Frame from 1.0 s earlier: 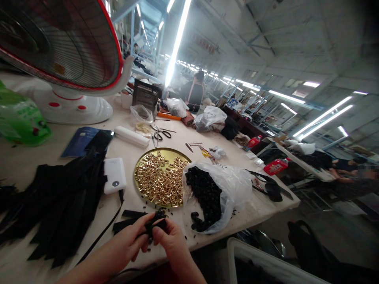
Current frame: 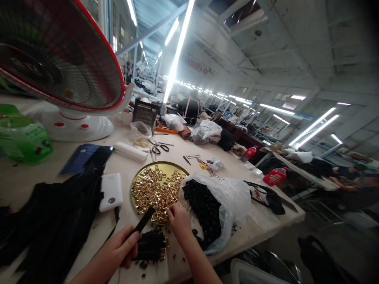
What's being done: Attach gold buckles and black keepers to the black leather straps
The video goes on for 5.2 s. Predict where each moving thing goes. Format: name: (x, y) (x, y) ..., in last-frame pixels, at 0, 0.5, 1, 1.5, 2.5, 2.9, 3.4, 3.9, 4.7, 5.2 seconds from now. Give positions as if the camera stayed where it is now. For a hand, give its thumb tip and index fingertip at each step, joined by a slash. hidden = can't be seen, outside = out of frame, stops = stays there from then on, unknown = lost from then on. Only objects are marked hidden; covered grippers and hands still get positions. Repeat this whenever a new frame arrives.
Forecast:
black leather strap: (142, 223) (145, 221) (146, 224) (149, 226) (146, 227) (154, 235) (150, 240) (158, 239) (154, 239) (155, 238)
gold buckle: (169, 211) (154, 228) (154, 228) (158, 231) (155, 236) (166, 225) (164, 230) (153, 244) hidden hidden
left hand: (144, 232)/(137, 245) (156, 226)/(153, 229) (156, 229)/(154, 234) (155, 229)/(158, 229) (156, 235)/(153, 236) (151, 240)/(150, 251) (146, 243)/(148, 250) (156, 244)/(148, 255) (158, 247)/(154, 245) (158, 247)/(155, 251)
right hand: (170, 212)/(168, 212) (155, 229)/(156, 224) (157, 231)/(158, 221) (157, 234)/(158, 221) (151, 243)/(154, 233) (170, 225)/(170, 222) (169, 228)/(166, 229) (159, 235)/(155, 237) (163, 240)/(153, 250) (202, 227)/(196, 226)

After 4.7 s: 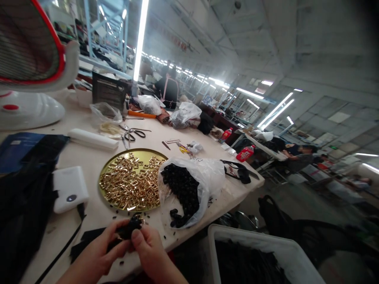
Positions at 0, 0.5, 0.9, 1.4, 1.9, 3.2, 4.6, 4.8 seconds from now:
black leather strap: (127, 230) (127, 229) (127, 232) (130, 223) (129, 226) (127, 230) (129, 239) (130, 237)
small black keeper: hidden hidden (175, 203) (140, 216) (139, 219) (133, 226) hidden hidden
left hand: (131, 237)/(129, 235) (130, 237)/(130, 241) (132, 238)/(130, 246) (133, 225)/(134, 235) (128, 229)/(130, 239) (127, 234)/(125, 250) (126, 245)/(122, 261) (129, 239)/(128, 253)
right hand: (136, 230)/(125, 242) (181, 207)/(176, 207) (177, 206)/(172, 204) (144, 213)/(143, 218) (140, 220)/(142, 219) (129, 237)/(135, 230) (130, 243)/(136, 239) (134, 236)/(135, 230)

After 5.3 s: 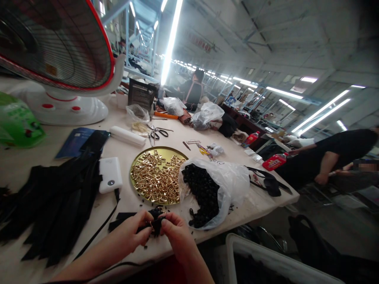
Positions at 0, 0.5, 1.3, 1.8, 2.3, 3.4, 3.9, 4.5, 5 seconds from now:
black leather strap: (154, 225) (156, 219) (154, 221) (149, 229) (152, 227) (151, 234) (147, 235) (144, 218) hidden
gold buckle: hidden hidden (154, 221) (154, 223) (163, 218) hidden hidden hidden hidden
left hand: (155, 229)/(154, 230) (154, 225)/(154, 214) (155, 225)/(153, 233) (150, 227)/(152, 227) (153, 230)/(156, 230) (148, 237)/(153, 240) (142, 243)/(145, 246) (136, 216)/(143, 211) (62, 184)/(61, 187)
right hand: (161, 223)/(160, 220) (155, 222)/(153, 215) (171, 216)/(159, 226) (155, 228)/(155, 229) (163, 219)/(163, 223) (155, 235)/(155, 234) (152, 240)/(153, 231) (157, 209)/(153, 207) (159, 213)/(157, 206)

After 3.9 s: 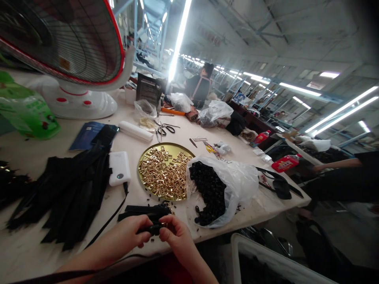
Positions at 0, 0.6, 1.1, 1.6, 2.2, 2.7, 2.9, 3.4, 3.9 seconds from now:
black leather strap: (153, 229) (150, 212) hidden hidden hidden hidden hidden hidden hidden
black leather strap: hidden hidden (73, 178) (145, 193) (164, 215) (151, 220) (147, 218) (145, 190) (155, 202)
small black keeper: hidden hidden hidden hidden hidden hidden (198, 206) (188, 207) (185, 213)
left hand: (149, 236)/(152, 239) (143, 210)/(150, 205) (74, 175)/(73, 178) (153, 194)/(152, 194) (163, 220)/(166, 217) (160, 218)/(163, 220) (155, 209)/(159, 209) (137, 185)/(136, 188) (148, 204)/(149, 199)
right hand: (159, 234)/(159, 225) (163, 204)/(159, 202) (166, 208)/(163, 201) (158, 221)/(155, 215) (180, 208)/(174, 207) (195, 205)/(194, 204) (197, 209)/(198, 208) (193, 202)/(190, 200) (188, 208)/(190, 208)

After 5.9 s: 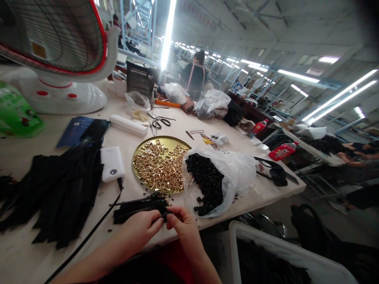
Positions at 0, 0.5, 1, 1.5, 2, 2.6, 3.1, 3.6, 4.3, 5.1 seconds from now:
black leather strap: (163, 215) (160, 216) (162, 215) (154, 209) (153, 207) (150, 202) (150, 188) (151, 198) (156, 210) (159, 212)
gold buckle: hidden hidden hidden hidden hidden hidden (171, 184) (158, 205) (161, 204) (154, 212)
left hand: (164, 218)/(162, 229) (158, 222)/(161, 221) (162, 216)/(160, 225) (159, 212)/(152, 220) (157, 213)/(151, 218) (154, 211)/(150, 213) (157, 192)/(154, 197) (159, 205)/(157, 207) (156, 214)/(158, 218) (161, 216)/(154, 225)
right hand: (167, 216)/(167, 212) (171, 211)/(170, 210) (189, 199)/(184, 208) (194, 196)/(193, 194) (197, 177)/(202, 171) (179, 175)/(178, 174) (173, 185)/(169, 185) (155, 211)/(161, 203) (163, 204)/(162, 202) (159, 214)/(158, 211)

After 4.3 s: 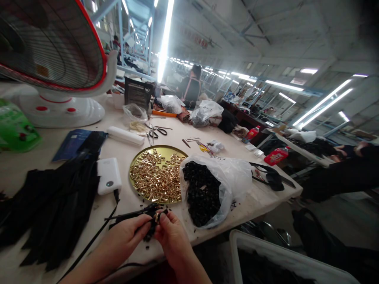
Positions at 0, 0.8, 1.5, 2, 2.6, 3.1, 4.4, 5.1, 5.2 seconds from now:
black leather strap: (153, 222) (156, 225) (152, 217) (156, 219) (155, 219) (155, 222) (151, 235) (152, 230) (151, 231)
gold buckle: (158, 216) (151, 224) hidden hidden hidden hidden (152, 224) (166, 219) (168, 222)
small black keeper: hidden hidden hidden (199, 191) (164, 216) (160, 218) hidden hidden hidden
left hand: (153, 226)/(154, 230) (158, 229)/(151, 239) (154, 227)/(153, 224) (156, 226)/(155, 225) (156, 222)/(156, 231) (155, 227)/(159, 223) (153, 229)/(153, 233) (151, 236)/(155, 230) (153, 237)/(156, 230)
right hand: (160, 215)/(159, 214) (156, 226)/(155, 224) (197, 198)/(194, 194) (202, 194)/(198, 192) (167, 213)/(159, 211) (161, 219)/(160, 220) (152, 231)/(156, 229) (160, 222)/(166, 220) (158, 225)/(162, 221)

